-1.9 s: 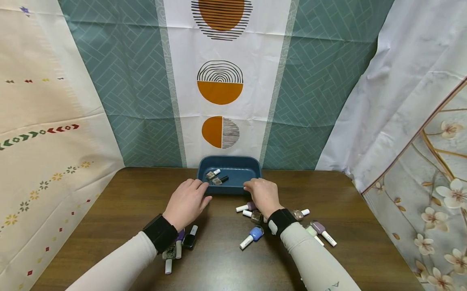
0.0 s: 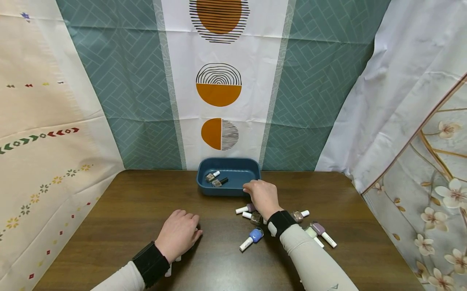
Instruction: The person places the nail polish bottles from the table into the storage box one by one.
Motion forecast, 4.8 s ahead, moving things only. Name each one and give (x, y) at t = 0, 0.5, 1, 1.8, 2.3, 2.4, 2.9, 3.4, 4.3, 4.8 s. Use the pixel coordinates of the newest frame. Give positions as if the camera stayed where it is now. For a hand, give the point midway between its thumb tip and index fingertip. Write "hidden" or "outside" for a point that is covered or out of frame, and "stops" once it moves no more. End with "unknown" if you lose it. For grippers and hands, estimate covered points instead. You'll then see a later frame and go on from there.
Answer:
black nail polish bottle: hidden hidden hidden hidden hidden hidden (197, 235) (201, 221) (207, 192) (208, 183)
left hand: (196, 230) (195, 232) (196, 234) (199, 235) (199, 232) (199, 232) (200, 226) (202, 214) (208, 186) (210, 177)

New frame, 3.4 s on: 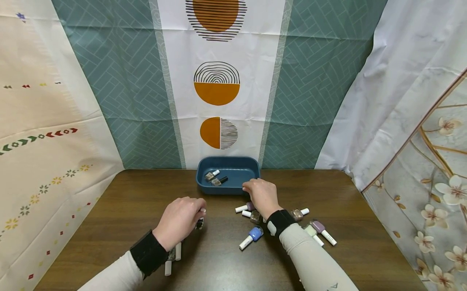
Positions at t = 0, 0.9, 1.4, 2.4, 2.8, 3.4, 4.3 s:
black nail polish bottle: (201, 221) (206, 191) (207, 183) (206, 173) (207, 175) hidden hidden
left hand: (202, 214) (207, 186) (209, 176) (207, 166) (207, 168) (207, 172) (207, 176)

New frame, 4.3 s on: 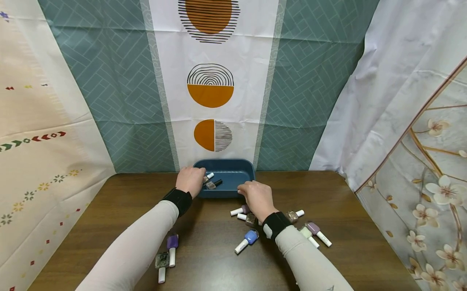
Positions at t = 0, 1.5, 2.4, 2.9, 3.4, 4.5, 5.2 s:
left hand: (201, 179) (206, 180) (206, 174) (207, 173) (204, 177) (200, 193) (192, 209)

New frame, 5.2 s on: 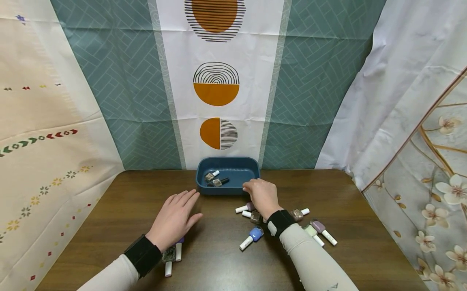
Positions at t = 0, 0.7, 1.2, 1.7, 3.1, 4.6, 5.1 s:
dark purple nail polish bottle: (179, 248) (179, 248) (179, 248) (179, 248) (180, 243) (190, 236) (194, 224)
left hand: (198, 206) (195, 221) (193, 234) (190, 241) (185, 247) (193, 236) (196, 225)

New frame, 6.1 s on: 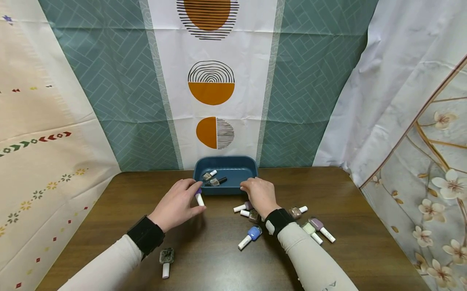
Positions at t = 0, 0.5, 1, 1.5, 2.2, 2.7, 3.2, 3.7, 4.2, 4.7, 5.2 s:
dark purple nail polish bottle: (198, 196) (201, 188) (205, 179) (209, 175) (214, 174) stops
left hand: (201, 197) (203, 188) (207, 179) (211, 174) (213, 173) (213, 176) stops

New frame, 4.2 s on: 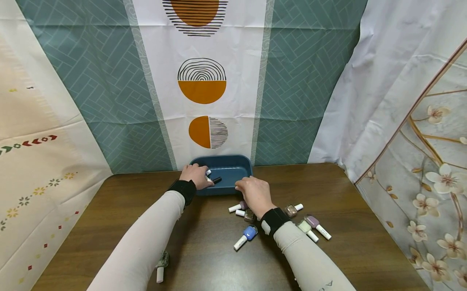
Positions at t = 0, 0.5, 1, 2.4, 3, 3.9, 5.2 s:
left hand: (207, 178) (208, 178) (208, 178) (206, 172) (204, 178) (201, 190) (179, 234)

